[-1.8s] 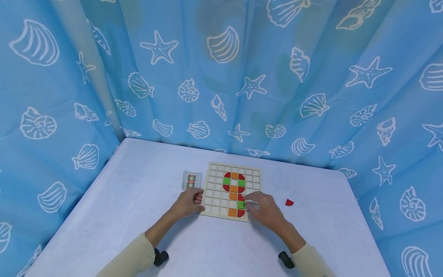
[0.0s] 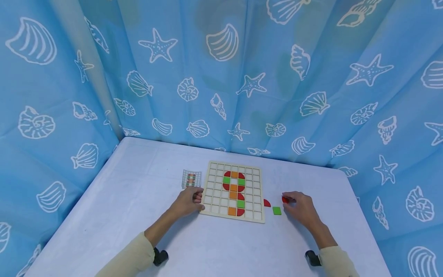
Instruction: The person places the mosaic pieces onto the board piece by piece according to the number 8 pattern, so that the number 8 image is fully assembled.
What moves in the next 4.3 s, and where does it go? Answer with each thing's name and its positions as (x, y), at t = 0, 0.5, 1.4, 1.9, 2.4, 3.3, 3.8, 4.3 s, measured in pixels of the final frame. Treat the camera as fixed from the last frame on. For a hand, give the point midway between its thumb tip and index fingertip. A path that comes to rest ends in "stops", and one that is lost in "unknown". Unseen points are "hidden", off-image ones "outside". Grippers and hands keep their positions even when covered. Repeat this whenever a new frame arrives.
red quarter-circle mosaic piece: (285, 200) (281, 199) (227, 209) stops
right hand: (284, 197) (280, 195) (228, 205) (224, 206) (223, 205) (254, 193) (275, 203) (275, 203)

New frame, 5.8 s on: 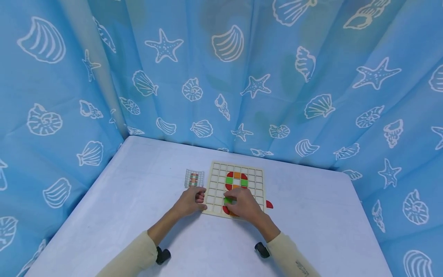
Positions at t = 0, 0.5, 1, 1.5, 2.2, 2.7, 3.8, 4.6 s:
red quarter-circle mosaic piece: (269, 205) (269, 205) (269, 205) (269, 204) (269, 203) (270, 202) (252, 195) (228, 193)
right hand: (227, 198) (226, 197) (230, 195) (262, 193) (268, 199) (268, 200) (250, 192) (227, 192)

